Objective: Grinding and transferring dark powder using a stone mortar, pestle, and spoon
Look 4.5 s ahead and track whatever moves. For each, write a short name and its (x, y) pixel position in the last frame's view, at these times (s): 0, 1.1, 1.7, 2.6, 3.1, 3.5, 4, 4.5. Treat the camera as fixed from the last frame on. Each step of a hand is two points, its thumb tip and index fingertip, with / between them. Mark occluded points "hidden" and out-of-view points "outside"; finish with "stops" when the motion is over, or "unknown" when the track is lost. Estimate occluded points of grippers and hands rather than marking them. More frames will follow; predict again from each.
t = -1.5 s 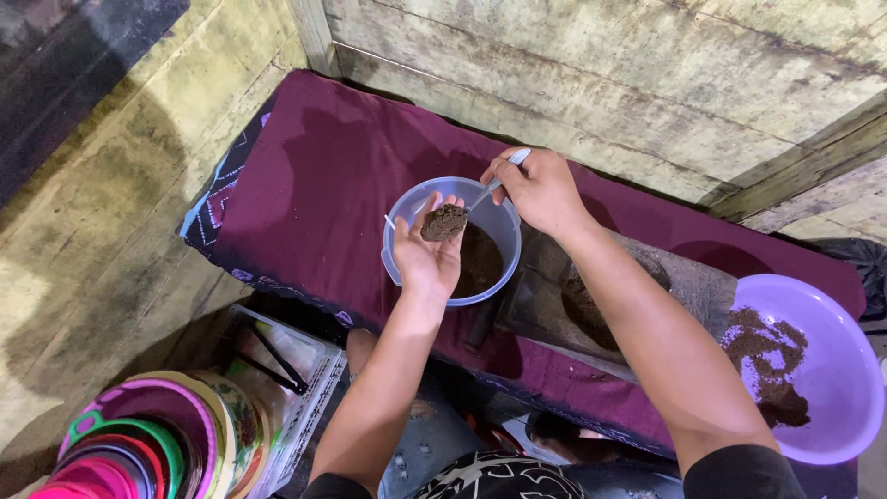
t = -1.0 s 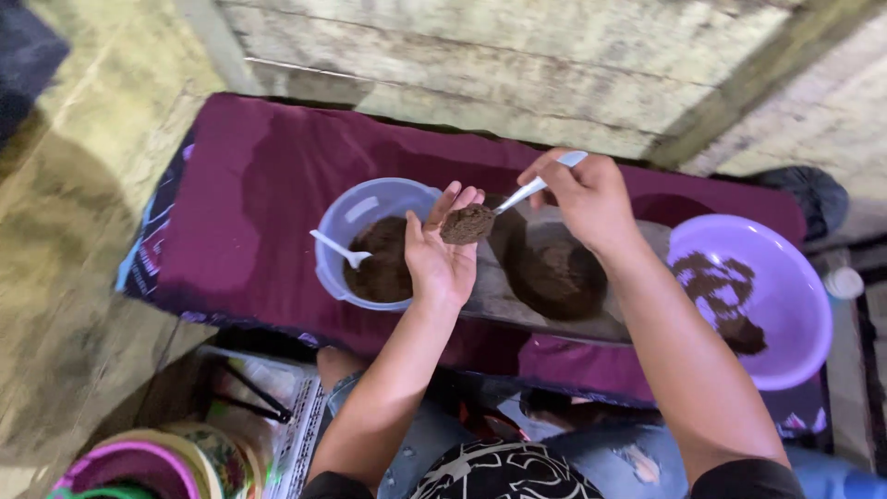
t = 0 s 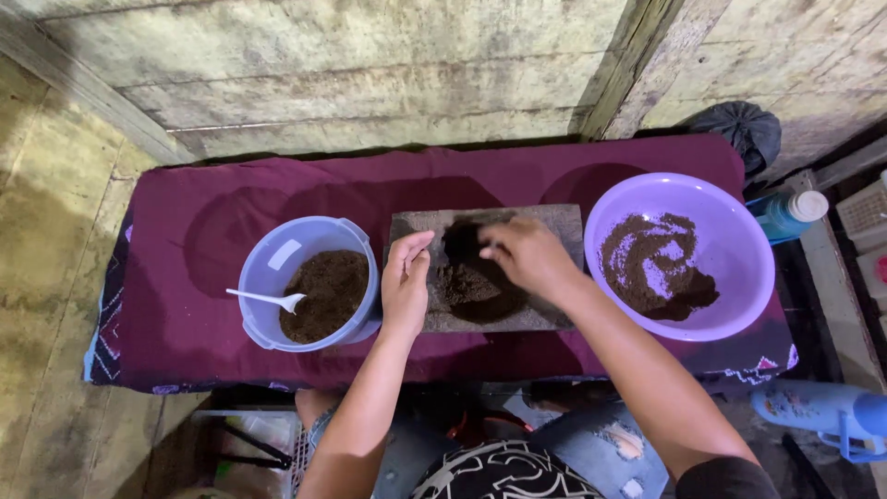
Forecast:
metal spoon: (481, 245) hidden (448, 259) hidden hidden hidden hidden (470, 264)
left hand: (424, 255)/(431, 234) (466, 258)/(471, 256) (466, 275)/(448, 285) (467, 229)/(475, 226) (500, 264)/(504, 273) (453, 246)/(464, 241) (485, 249)/(497, 254) (471, 255)/(474, 254)
right hand: (485, 248)/(480, 240) (530, 212)/(529, 206) stops

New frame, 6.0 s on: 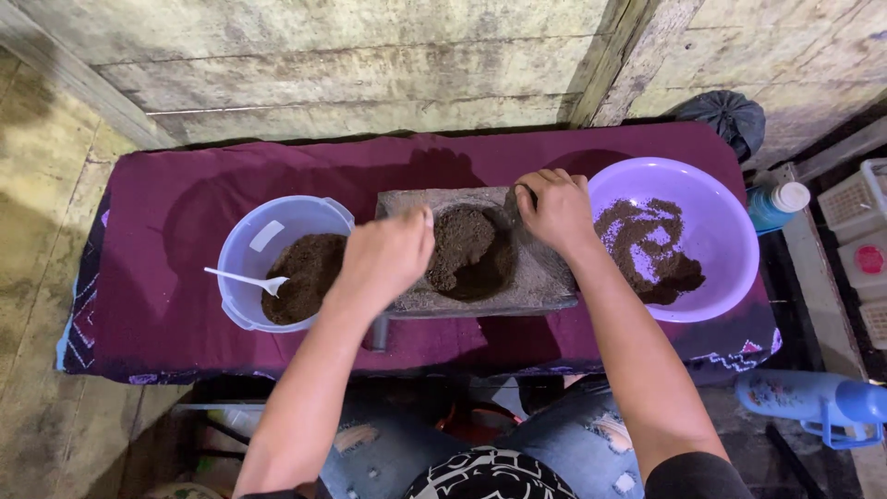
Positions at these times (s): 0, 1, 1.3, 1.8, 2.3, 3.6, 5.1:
metal spoon: (428, 220) (448, 216) (448, 216) (452, 232) (444, 218) (322, 276) (394, 199)
left hand: (432, 226)/(425, 233) (407, 192)/(416, 170) (408, 190)/(403, 190) (373, 189)/(381, 184) (215, 242)/(212, 231) (224, 255)/(218, 241) (310, 220)/(350, 192)
right hand: (520, 192)/(519, 188) (519, 193)/(519, 183) (474, 210)/(466, 177) (467, 249)/(465, 245) (465, 208)/(451, 204) (299, 260)/(310, 276) (401, 164)/(386, 183)

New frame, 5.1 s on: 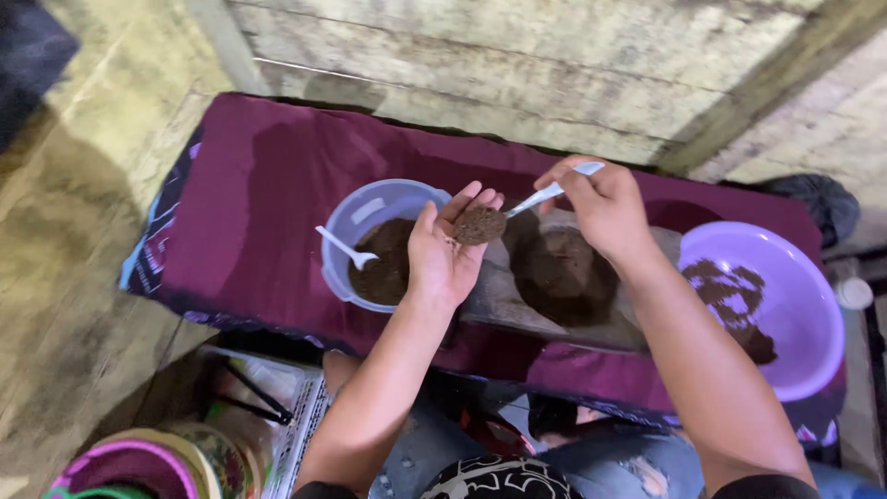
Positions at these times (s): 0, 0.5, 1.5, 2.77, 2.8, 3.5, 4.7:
metal spoon: (527, 204) (617, 254) (606, 262) (429, 233) (425, 235) (424, 251) (451, 206)
white plastic spoon: (346, 248) (346, 248) (346, 248) (346, 248) (346, 248) (341, 244) (372, 221)
left hand: (429, 202)/(475, 185) (551, 236)/(573, 227) (533, 231)/(553, 229) (299, 225)/(295, 214) (304, 224)/(299, 213) (331, 229)/(333, 226) (330, 189)/(347, 195)
right hand: (557, 173)/(535, 188) (633, 281)/(626, 265) (618, 279)/(611, 278) (433, 223)/(437, 227) (428, 228)/(433, 233) (419, 231)/(423, 243) (466, 177)/(456, 192)

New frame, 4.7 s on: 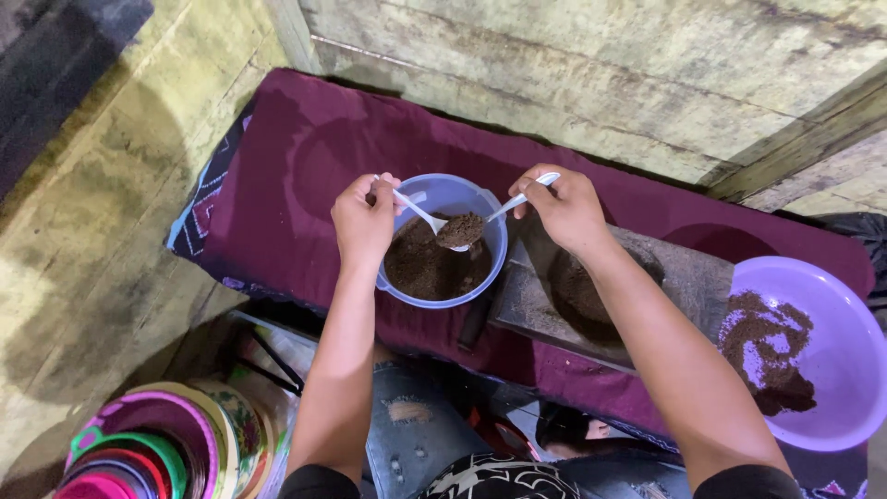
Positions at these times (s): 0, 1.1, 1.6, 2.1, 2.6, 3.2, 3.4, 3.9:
metal spoon: (502, 209) (651, 295) (647, 295) (663, 290) stops
white plastic spoon: (423, 215) (592, 297) (588, 268) (575, 258) (575, 265) stops
blue plastic bucket of dark powder: (439, 241) (439, 241) (439, 241) (439, 241) (439, 241) (433, 238) (418, 231) (377, 220)
left hand: (386, 179)/(400, 186) (615, 318)/(612, 306) (590, 276)/(585, 277) (576, 255)/(567, 241) (418, 263)/(433, 258) (370, 250)/(365, 242) (354, 246)/(352, 238) (297, 252)/(315, 237)
right hand: (523, 182)/(511, 196) (679, 313)/(671, 307) (678, 314)/(670, 307) (699, 297)/(720, 281) (638, 336)/(623, 321) (490, 244)/(488, 216) (478, 237)/(472, 216) (432, 244)/(433, 207)

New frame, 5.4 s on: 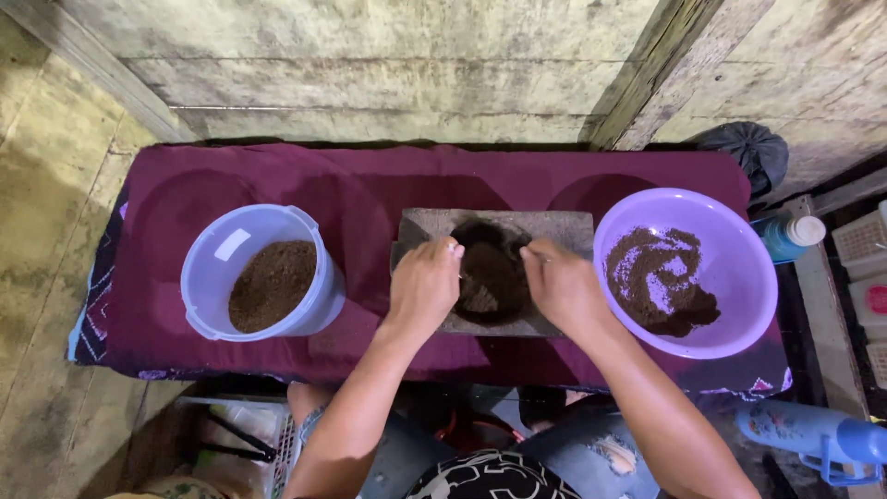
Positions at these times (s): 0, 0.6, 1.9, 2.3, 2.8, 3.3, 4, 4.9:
metal spoon: (521, 249) (520, 232) (512, 291) (530, 266) (514, 273) (509, 277) hidden (489, 281)
white plastic spoon: (456, 248) (448, 242) (451, 284) (456, 263) (456, 264) (456, 269) (449, 271) (440, 272)
left hand: (462, 253)/(452, 257) (448, 237)/(443, 241) (454, 274)/(443, 277) (457, 253)/(447, 255) (456, 268)/(457, 276) (451, 271)/(454, 275) (447, 277)/(446, 277) (439, 274)/(438, 278)
right hand: (524, 257)/(529, 262) (525, 237)/(524, 231) (506, 293)/(512, 303) (532, 248)/(533, 265) (510, 274)/(500, 268) (515, 285)/(505, 281) (504, 266)/(503, 268) (477, 284)/(471, 284)

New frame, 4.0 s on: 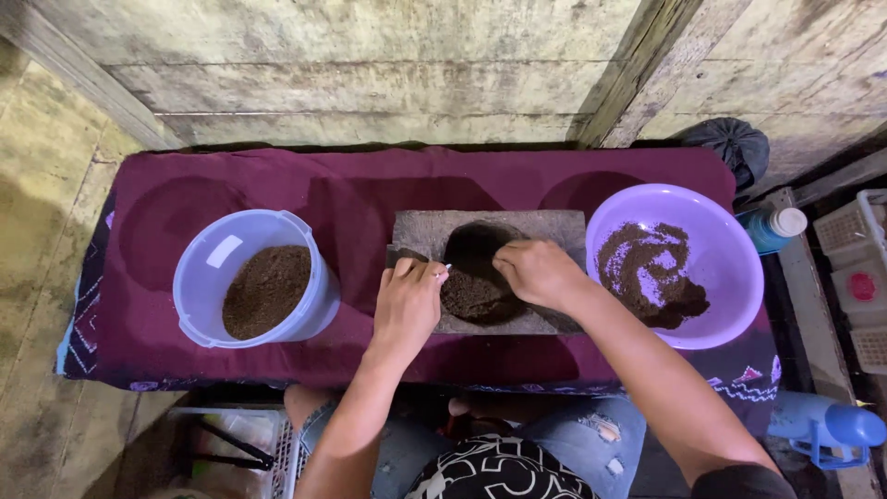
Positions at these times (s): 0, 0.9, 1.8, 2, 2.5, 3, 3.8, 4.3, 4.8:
metal spoon: hidden (484, 280) (497, 257) (500, 252) (522, 256) (526, 287) (511, 252) (512, 239) (507, 251)
white plastic spoon: (445, 270) (435, 272) (439, 272) (436, 271) (434, 273) (441, 283) (452, 275) (449, 241) (445, 269)
left hand: (443, 277)/(442, 277) (435, 274)/(434, 278) (439, 273)/(435, 276) (438, 273)/(436, 275) (437, 274)/(435, 275) (443, 266)/(431, 272) (456, 264)/(447, 268) (443, 242)/(442, 243) (443, 268)/(440, 270)
right hand: (499, 264)/(498, 266) (473, 283)/(467, 283) (502, 262)/(508, 268) (504, 254)/(503, 254) (528, 260)/(530, 258) (520, 277)/(529, 289) (514, 234)/(512, 243) (528, 233)/(532, 229) (522, 252)/(515, 250)

